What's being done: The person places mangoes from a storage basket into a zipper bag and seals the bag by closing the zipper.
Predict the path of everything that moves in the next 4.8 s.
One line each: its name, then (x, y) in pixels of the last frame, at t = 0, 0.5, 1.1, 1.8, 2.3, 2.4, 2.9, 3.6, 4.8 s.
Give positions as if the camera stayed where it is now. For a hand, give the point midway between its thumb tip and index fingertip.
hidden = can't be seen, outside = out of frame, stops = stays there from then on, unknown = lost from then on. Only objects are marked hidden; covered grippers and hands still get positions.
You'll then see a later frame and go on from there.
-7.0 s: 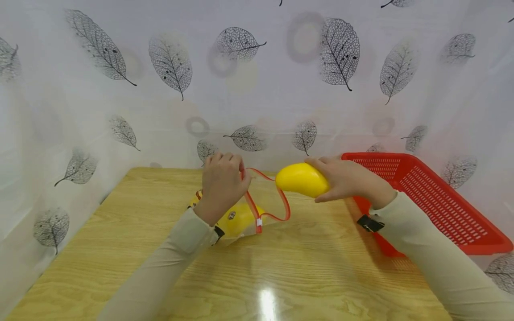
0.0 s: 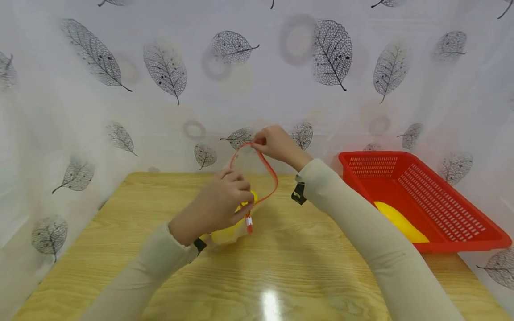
left hand: (250, 205) (257, 217) (261, 225) (257, 215) stops
right hand: (252, 147) (257, 150) (262, 156) (270, 157) (306, 154) (316, 156) (351, 167) (367, 185) (373, 209)

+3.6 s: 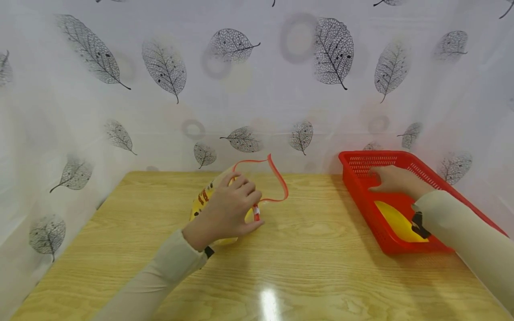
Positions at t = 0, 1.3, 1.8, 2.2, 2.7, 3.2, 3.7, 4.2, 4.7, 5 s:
yellow mango: (400, 223) (400, 223) (396, 218) (394, 214) (392, 212) (391, 211) (384, 199) stops
right hand: (367, 185) (373, 208) unknown

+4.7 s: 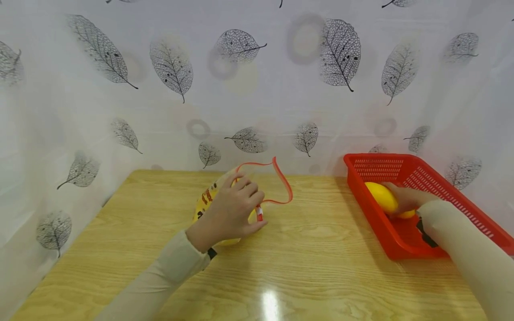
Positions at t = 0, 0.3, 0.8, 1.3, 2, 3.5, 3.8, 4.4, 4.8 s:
yellow mango: (389, 201) (389, 201) (388, 201) (387, 200) (387, 200) (392, 194) (396, 188) (394, 180) (388, 174)
right hand: (383, 201) (387, 204) (379, 202) (377, 202) (382, 206) (388, 196) (393, 190) (395, 184) (390, 174)

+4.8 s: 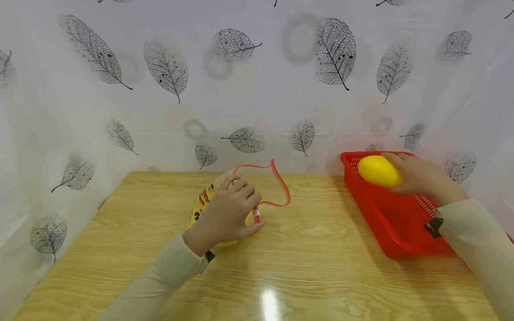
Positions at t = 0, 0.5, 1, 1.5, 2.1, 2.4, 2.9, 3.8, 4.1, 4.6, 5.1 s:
yellow mango: (384, 172) (373, 168) (360, 165) (350, 164) (338, 165) (329, 165) (314, 168) (286, 180) (282, 185) (278, 190) (277, 192)
right hand: (386, 172) (375, 166) (363, 164) (357, 165) (344, 165) (335, 166) (320, 170) (292, 180) (287, 185) (282, 189) (283, 191)

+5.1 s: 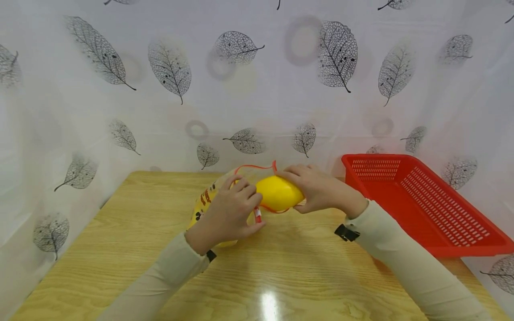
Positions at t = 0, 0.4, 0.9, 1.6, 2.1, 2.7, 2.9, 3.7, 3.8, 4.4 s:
yellow mango: (279, 193) (277, 194) (273, 193) (273, 194) (266, 192) (258, 193) (248, 192) (245, 188) stops
left hand: (259, 215) (259, 215) (258, 213) (259, 214) (259, 214) (259, 216) (258, 215) (258, 217) (258, 218) (247, 214)
right hand: (285, 192) (283, 192) (278, 193) (283, 192) (278, 192) (268, 192) (270, 189) (270, 172) (270, 172) (276, 162)

